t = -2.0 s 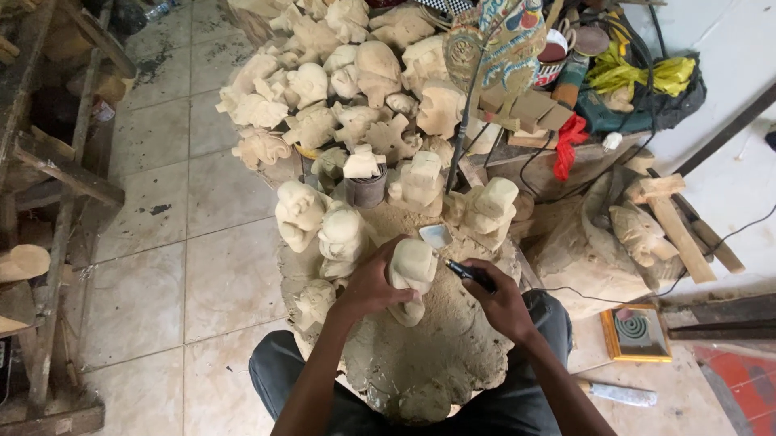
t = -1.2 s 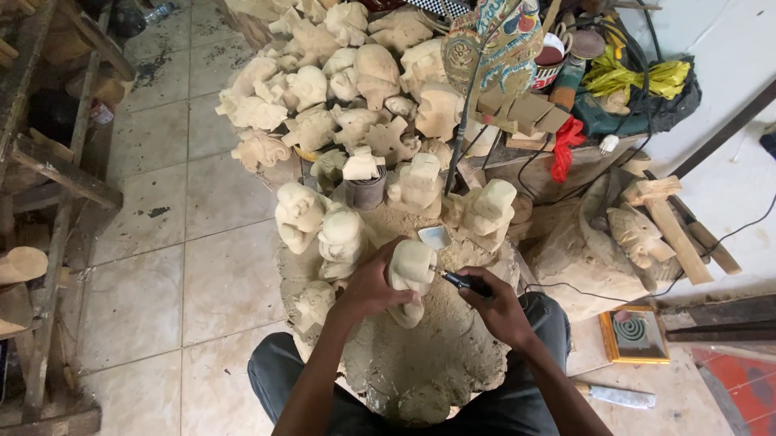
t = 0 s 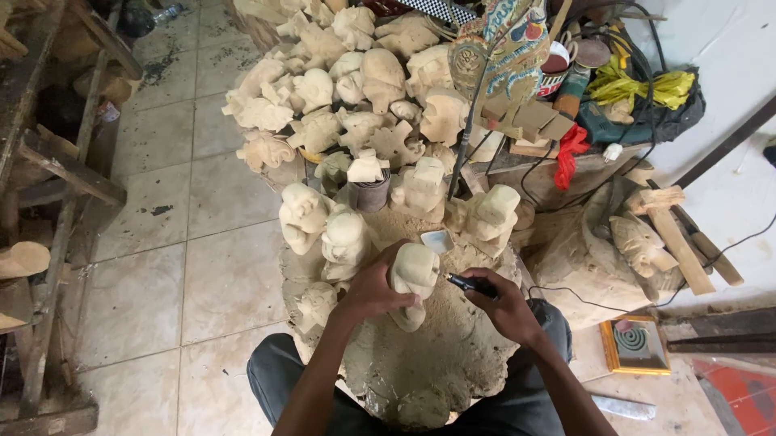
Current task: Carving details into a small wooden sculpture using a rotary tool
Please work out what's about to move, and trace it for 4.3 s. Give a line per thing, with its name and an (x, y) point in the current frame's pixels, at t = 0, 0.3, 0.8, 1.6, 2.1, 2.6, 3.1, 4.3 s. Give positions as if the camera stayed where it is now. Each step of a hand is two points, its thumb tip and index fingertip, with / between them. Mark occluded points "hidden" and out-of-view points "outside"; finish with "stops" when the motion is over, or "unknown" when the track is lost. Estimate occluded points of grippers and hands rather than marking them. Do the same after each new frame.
right hand: (468, 290)/(464, 274) (469, 287)/(463, 270) (468, 287)/(465, 269) (473, 277)/(468, 258) (471, 280)/(467, 262) (470, 289)/(463, 271) stops

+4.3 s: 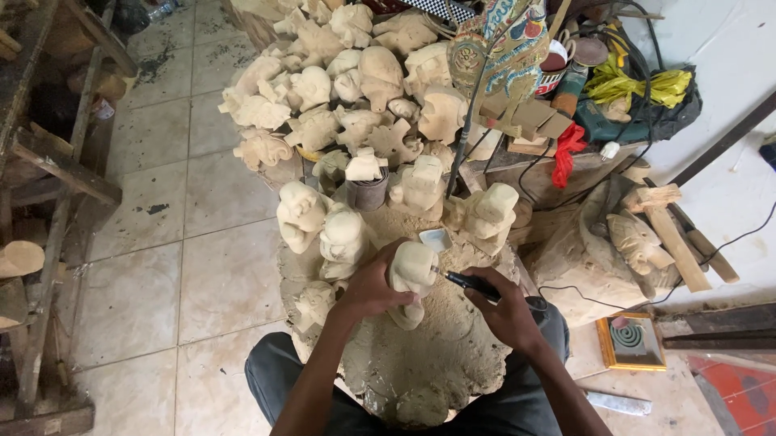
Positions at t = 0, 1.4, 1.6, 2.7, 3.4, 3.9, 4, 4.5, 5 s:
left hand: (417, 300)/(407, 236) (429, 310)/(399, 241) stops
right hand: (468, 288)/(464, 270) (462, 285)/(459, 270) (463, 282)/(455, 267) (460, 279)/(454, 262) (462, 285)/(455, 270) (464, 286)/(457, 270) (464, 287)/(456, 271) (460, 286)/(453, 270) (456, 287)/(447, 273)

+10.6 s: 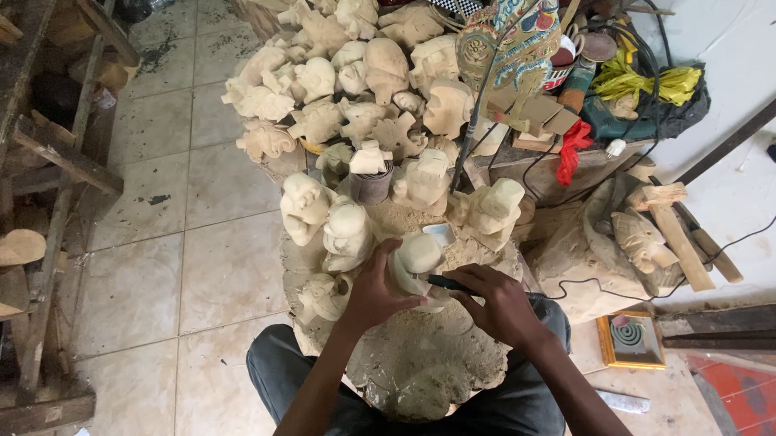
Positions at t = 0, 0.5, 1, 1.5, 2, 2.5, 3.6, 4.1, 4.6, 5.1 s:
black corded rotary tool: (457, 285) (462, 281) (465, 280) (466, 281) (469, 279) (470, 276) (466, 280) stops

